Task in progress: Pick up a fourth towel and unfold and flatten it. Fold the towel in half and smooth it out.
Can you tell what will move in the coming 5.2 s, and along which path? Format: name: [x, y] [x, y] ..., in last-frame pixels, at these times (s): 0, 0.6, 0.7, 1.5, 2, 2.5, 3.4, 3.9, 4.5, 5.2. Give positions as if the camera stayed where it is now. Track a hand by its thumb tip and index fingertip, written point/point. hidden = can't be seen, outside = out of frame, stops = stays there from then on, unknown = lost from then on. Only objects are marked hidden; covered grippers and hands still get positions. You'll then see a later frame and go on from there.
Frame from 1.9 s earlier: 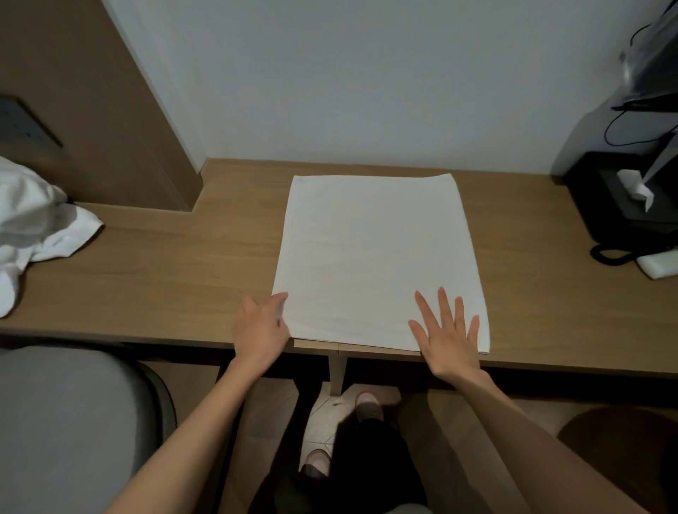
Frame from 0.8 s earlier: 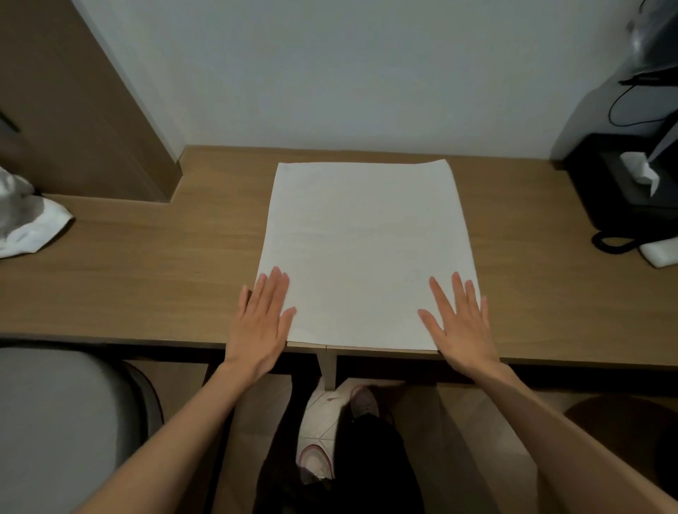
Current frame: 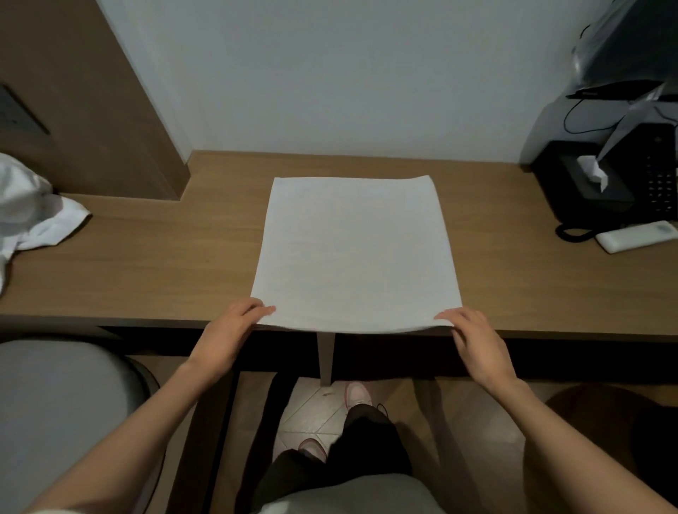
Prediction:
white hand towel: [356, 254] [354, 230] [354, 227] [357, 223] [359, 219] [358, 214] [358, 219] [358, 219] [357, 220] [343, 239]
left hand: [251, 332]/[273, 307] [244, 209]/[254, 212] [248, 198]/[257, 203] [281, 170]/[284, 186] [282, 168]/[282, 184] [279, 195]/[274, 215] [292, 212]/[287, 195] [347, 211]/[342, 192] [297, 202]/[285, 187] [272, 216]/[268, 201]
right hand: [455, 329]/[439, 313] [464, 228]/[455, 229] [461, 211]/[452, 214] [437, 184]/[431, 196] [434, 186]/[436, 188] [438, 208]/[449, 214] [432, 221]/[431, 208] [366, 212]/[371, 190] [415, 216]/[427, 204] [414, 223]/[425, 205]

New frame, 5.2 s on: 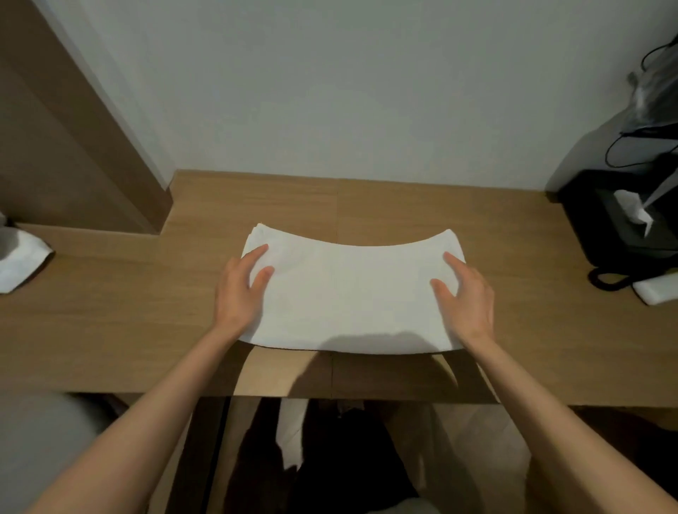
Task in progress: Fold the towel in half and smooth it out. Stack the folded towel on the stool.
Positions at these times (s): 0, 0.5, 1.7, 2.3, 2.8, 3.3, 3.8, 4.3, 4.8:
white hand towel: [353, 297] [326, 364] outside hidden hidden outside outside outside outside
left hand: [269, 266]/[264, 245] [217, 341]/[211, 312] unknown
right hand: [437, 278]/[448, 255] [421, 325]/[426, 291] outside unknown

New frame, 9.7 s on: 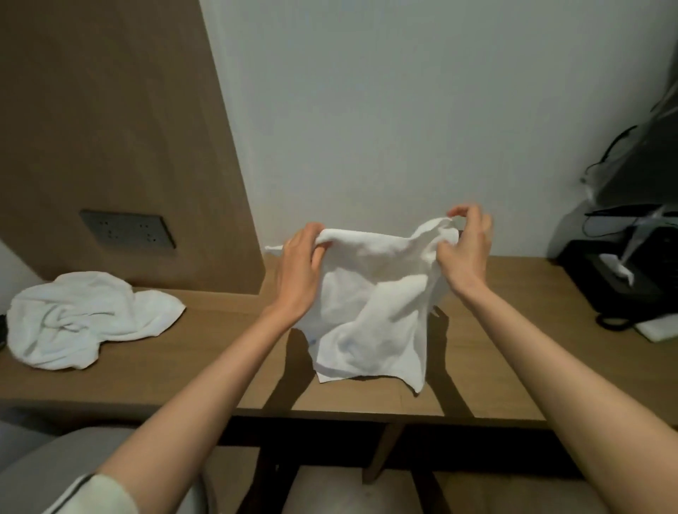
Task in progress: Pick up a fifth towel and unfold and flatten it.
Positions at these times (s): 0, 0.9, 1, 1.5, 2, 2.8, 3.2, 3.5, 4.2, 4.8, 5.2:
white hand towel with tag: [371, 302] [543, 249] [560, 261] [484, 315] [419, 303] [386, 314] [386, 314] [386, 314] [397, 320] [406, 327] [401, 326]
left hand: [320, 243]/[324, 241] [405, 148]/[376, 131] [419, 142]/[374, 149] [364, 210]/[346, 215] [346, 246]/[335, 237] [339, 301]/[319, 278] [335, 285]/[315, 268] [396, 279]/[385, 261] [473, 304]/[458, 287] [478, 304]/[464, 287] [477, 323]/[463, 306]
right hand: [452, 248]/[449, 217] [660, 154]/[649, 147] [662, 161]/[654, 154] [549, 205]/[541, 202] [469, 236]/[463, 226] [390, 329]/[379, 291] [383, 311]/[383, 287] [442, 276]/[439, 270] [536, 295]/[531, 295] [530, 289]/[543, 277] [530, 332]/[545, 333]

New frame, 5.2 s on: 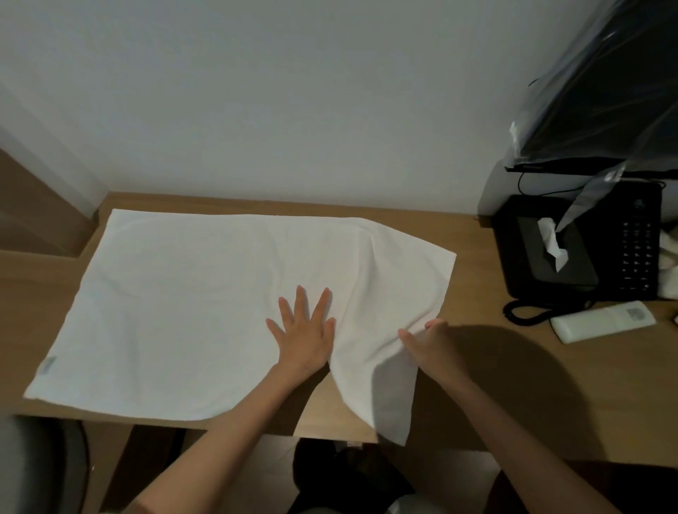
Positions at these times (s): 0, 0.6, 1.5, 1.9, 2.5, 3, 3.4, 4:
white hand towel with tag: [249, 307] [253, 317] [290, 323] stops
left hand: [331, 315]/[325, 288] [313, 355]/[313, 329] [351, 410]/[344, 376] [348, 368]/[342, 330] [366, 289]/[364, 262] [378, 275]/[374, 249] [366, 263]/[367, 246] [184, 338]/[180, 312]
right hand: [400, 329]/[427, 326] [449, 369]/[454, 370] [460, 426]/[450, 398] [433, 366]/[425, 331] [390, 299]/[401, 272] [412, 275]/[421, 251] [415, 273]/[417, 246] [265, 340]/[254, 312]

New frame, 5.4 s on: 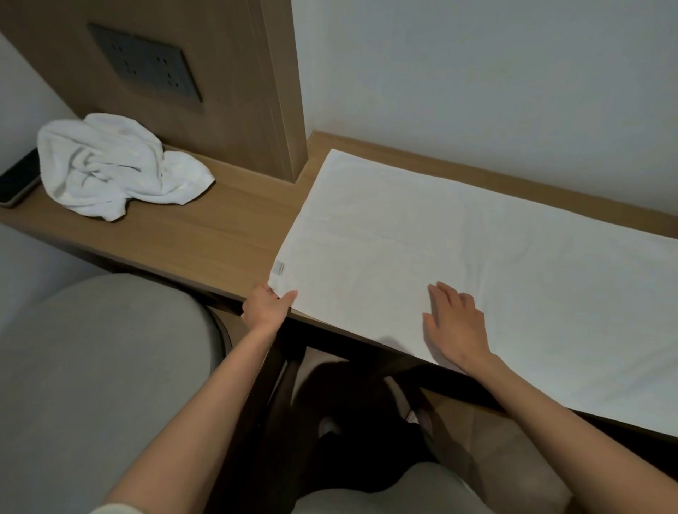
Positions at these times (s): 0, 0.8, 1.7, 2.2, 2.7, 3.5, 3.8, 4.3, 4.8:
white hand towel with tag: [482, 281] [559, 301] [555, 303] [577, 317] [556, 318] [603, 284] [629, 313] outside outside
left hand: [294, 291]/[277, 296] [509, 255]/[498, 264] [573, 347]/[560, 354] [632, 318]/[620, 326] [623, 313]/[613, 318] [425, 323]/[412, 316] [424, 294]/[460, 292] outside outside
right hand: [429, 310]/[433, 283] [601, 335]/[600, 315] outside [677, 341]/[673, 332] [640, 316]/[657, 302] outside outside outside outside

